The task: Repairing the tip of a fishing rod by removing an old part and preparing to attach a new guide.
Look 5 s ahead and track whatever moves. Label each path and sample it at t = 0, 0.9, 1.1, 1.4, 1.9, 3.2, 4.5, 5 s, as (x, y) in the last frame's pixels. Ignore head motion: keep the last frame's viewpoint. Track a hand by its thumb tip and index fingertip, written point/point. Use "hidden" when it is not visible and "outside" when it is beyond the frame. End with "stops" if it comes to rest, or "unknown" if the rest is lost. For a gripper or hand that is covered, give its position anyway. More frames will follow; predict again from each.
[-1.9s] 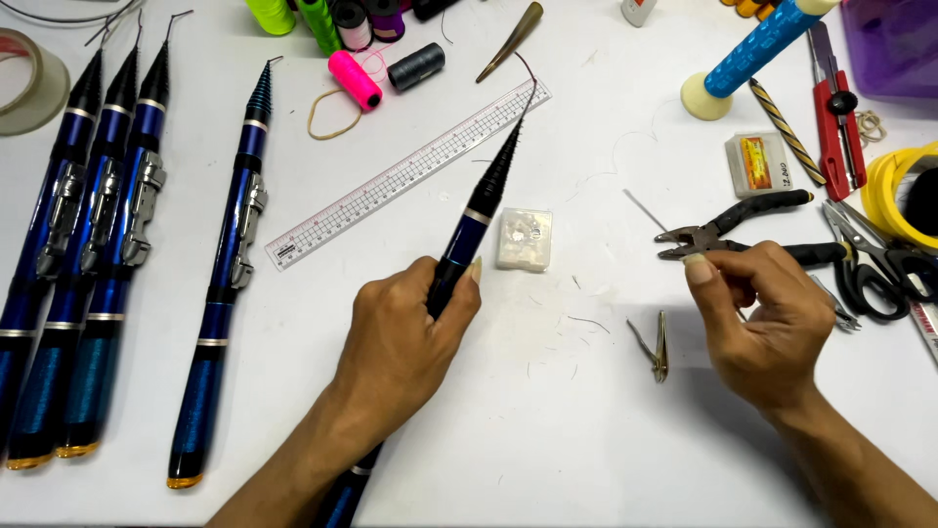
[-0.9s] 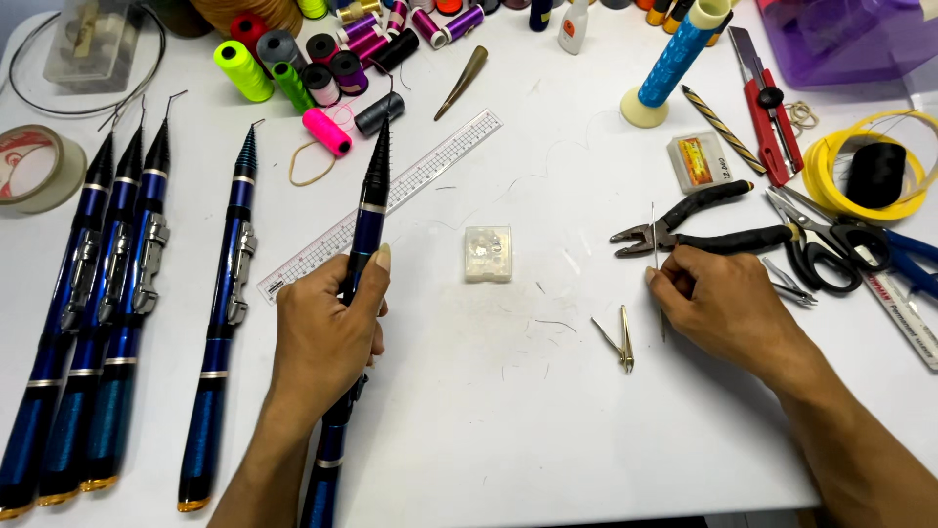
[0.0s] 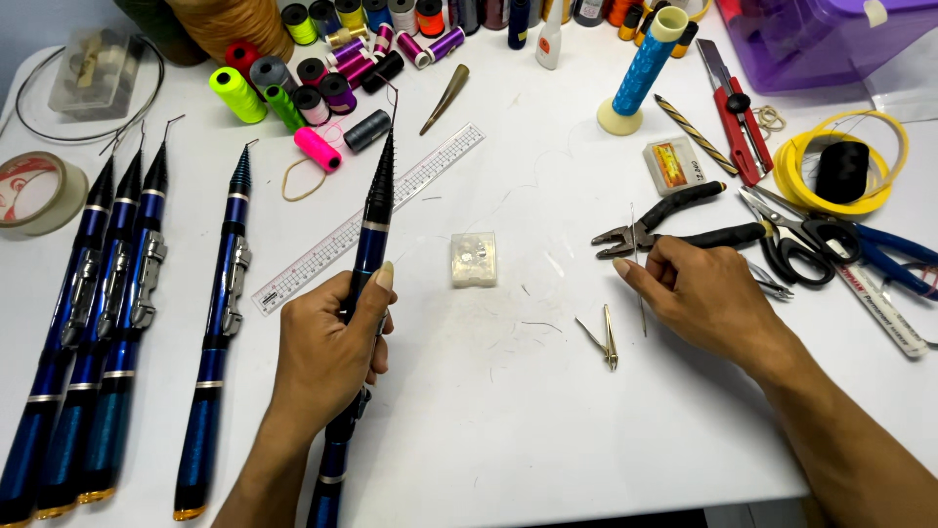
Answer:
blue telescopic fishing rod: (356, 301) (371, 302) (376, 303) (377, 303) (382, 312) (444, 321) (534, 360) (528, 362)
gold metal nail clipper: (604, 342) (604, 342) (604, 342) (604, 342) (604, 342) (594, 332) (626, 307) (619, 322)
left hand: (388, 271)/(393, 316) (403, 278)/(404, 322) (408, 278)/(406, 324) (411, 279)/(406, 327) (419, 287)/(399, 344) (476, 327)/(479, 324) (564, 369)/(545, 339) (564, 359)/(558, 331)
right hand: (621, 267)/(657, 288) (614, 281)/(648, 298) (612, 282)/(647, 298) (610, 283)/(646, 299) (611, 283)/(643, 299) (589, 337)/(611, 333) (629, 313)/(628, 330) (628, 325)/(618, 336)

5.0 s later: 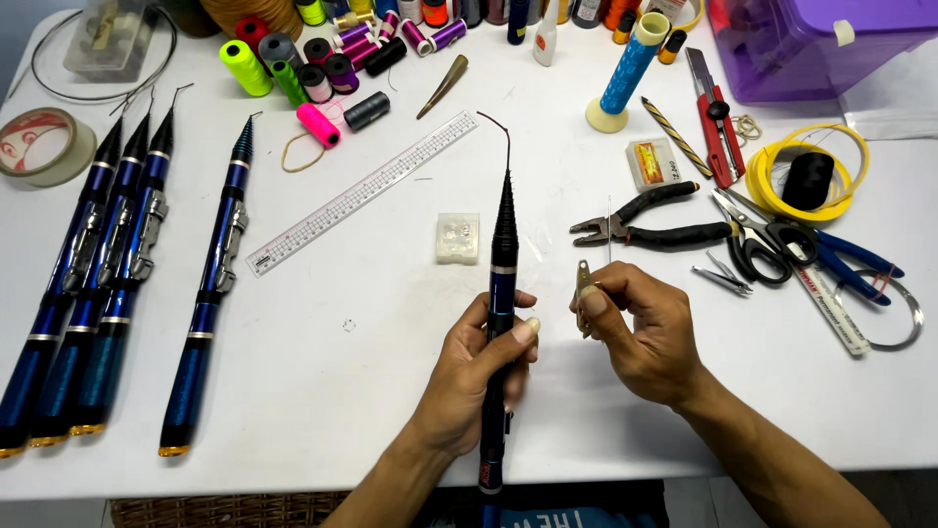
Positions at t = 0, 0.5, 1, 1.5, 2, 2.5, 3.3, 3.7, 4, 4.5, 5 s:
gold metal nail clipper: (583, 293) (592, 290) (591, 292) (584, 289) (578, 291) (552, 311) (542, 316) (544, 317) (542, 316) (542, 314) (601, 269)
left hand: (532, 325)/(530, 302) (537, 322)/(538, 303) (531, 317)/(526, 306) (526, 316)/(521, 302) (525, 317)/(527, 312) (531, 327)/(530, 325) (537, 335)/(537, 338) (538, 336)/(538, 340) (538, 336)/(536, 343) (539, 336)/(535, 343) (538, 331)/(546, 330)
right hand: (591, 296)/(583, 308) (597, 293)/(591, 305) (594, 307)/(608, 268) (586, 315)/(610, 257) (584, 320)/(609, 260) (556, 348)/(584, 303) (550, 353)/(578, 314) (549, 351)/(578, 315) (548, 352)/(578, 316) (547, 350)/(575, 315) (609, 283)/(631, 235)

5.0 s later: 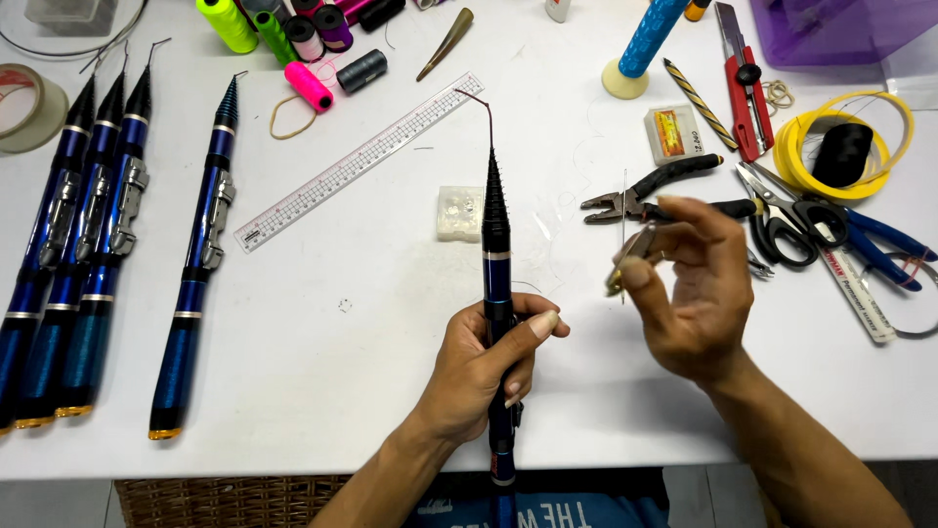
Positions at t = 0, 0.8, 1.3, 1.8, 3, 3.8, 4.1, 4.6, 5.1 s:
blue telescopic fishing rod: (500, 320) (471, 300) (468, 311) (462, 311) (506, 371) (492, 355) (493, 357) (493, 367) (494, 378)
gold metal nail clipper: (629, 261) (568, 303) stops
left hand: (547, 319)/(555, 317) (526, 290)/(535, 293) (523, 312)/(534, 310) (514, 312)/(524, 311) (558, 376)/(538, 386) (530, 328)/(521, 310) (533, 332)/(512, 307) (532, 338)/(513, 305) (535, 345)/(502, 306)
right hand: (626, 268)/(652, 216) (555, 298)/(570, 278) (551, 319)/(528, 287) (550, 313)/(545, 310) (555, 332)/(537, 326) (567, 316)/(561, 308) (575, 318)/(576, 308) (572, 324)/(575, 317) (563, 336)/(564, 339)

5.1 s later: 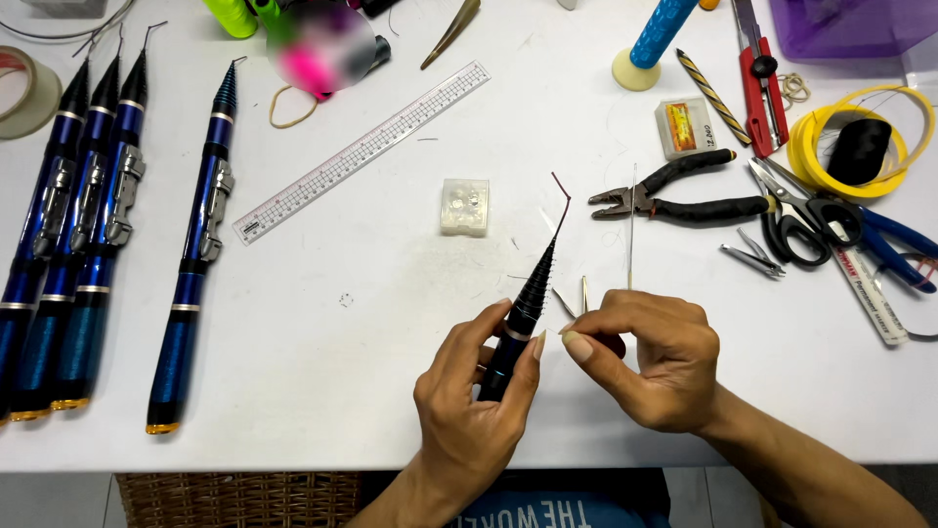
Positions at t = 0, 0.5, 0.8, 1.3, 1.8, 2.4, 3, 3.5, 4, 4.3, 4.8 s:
left hand: (539, 344)/(506, 304) (537, 347)/(503, 312) (538, 347)/(507, 313) (539, 346)/(511, 315) (539, 347)/(513, 314) (534, 355)/(506, 310) (533, 358)/(509, 308) (531, 355)/(504, 307) (533, 358)/(504, 310) (549, 366)/(505, 311) (527, 350)/(506, 304)
right hand: (568, 335)/(570, 338) (565, 337)/(566, 339) (566, 336)/(568, 339) (563, 337)/(565, 339) (565, 333)/(567, 337) (566, 328)/(566, 330) (561, 326)/(561, 327) (542, 338)/(540, 330) (531, 368)/(544, 368) (538, 376)/(564, 389) (534, 380)/(541, 379)

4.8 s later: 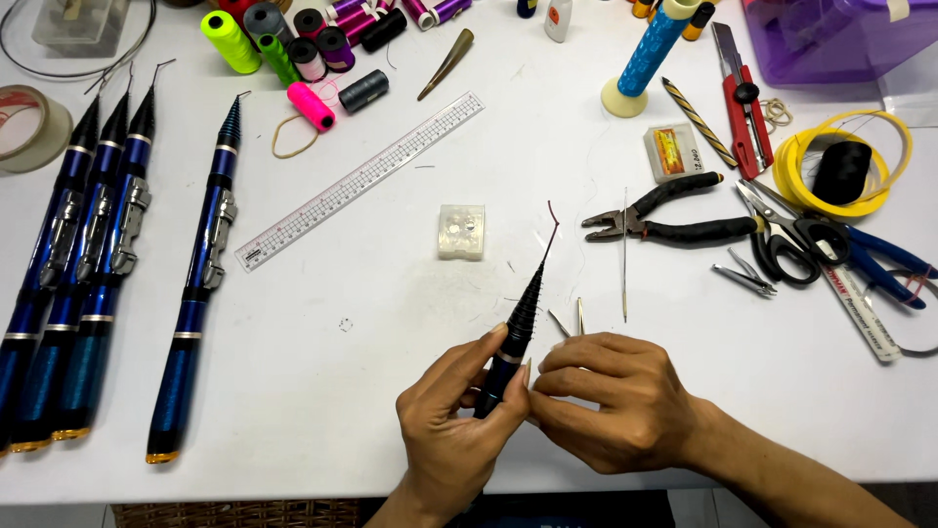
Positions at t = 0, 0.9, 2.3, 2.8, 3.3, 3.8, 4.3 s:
blue telescopic fishing rod: (492, 390) (350, 236) (376, 259) (380, 261) (395, 293) (446, 334) (467, 349)
long thin metal needle: (624, 255) (613, 244) (519, 239) (522, 239) (536, 262) (595, 325) (586, 340)
left hand: (524, 371)/(502, 326) (386, 195)/(365, 144) (398, 245)/(392, 202) (403, 248)/(398, 205) (432, 270)/(422, 223) (486, 317)/(483, 270) (505, 333)/(501, 288)
right hand: (530, 401)/(537, 400) (623, 268)/(640, 269) (538, 245)/(537, 243) (540, 244)/(539, 241) (581, 279)/(586, 268) (639, 345)/(649, 331) (622, 357)/(631, 349)

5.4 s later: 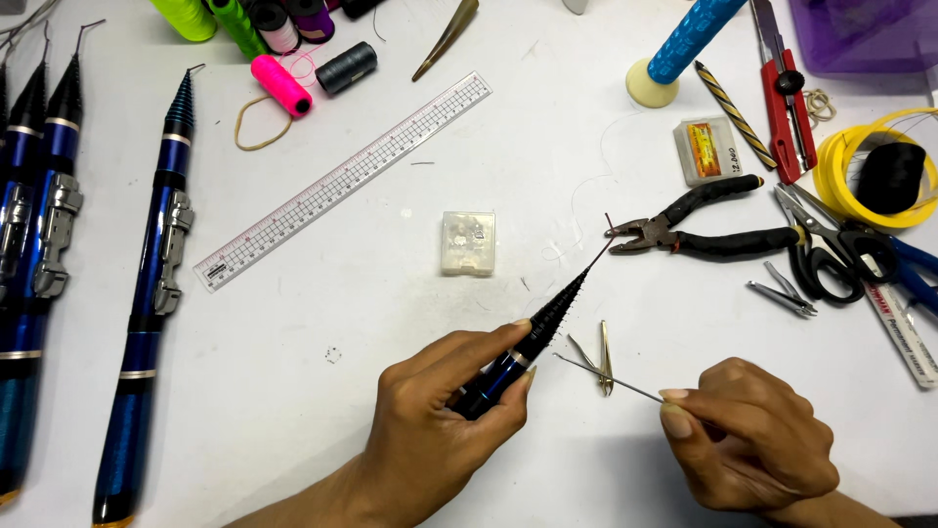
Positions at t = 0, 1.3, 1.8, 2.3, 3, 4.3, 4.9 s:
gold metal nail clipper: (599, 362) (599, 362) (606, 368) (607, 338) (608, 335) (558, 303) (554, 303)
long thin metal needle: (633, 387) (666, 266) stops
left hand: (523, 376)/(521, 326) (522, 373)/(520, 321) (526, 377)/(525, 327) (526, 381)/(525, 328) (527, 383)/(510, 306) (541, 386)/(533, 314) (541, 386)/(531, 315)
right hand: (674, 401)/(686, 390) (598, 344)/(623, 323) (585, 361)/(609, 365) (598, 354)/(615, 357) (599, 357)/(617, 362) (573, 341)/(547, 273) (569, 340)/(544, 273)

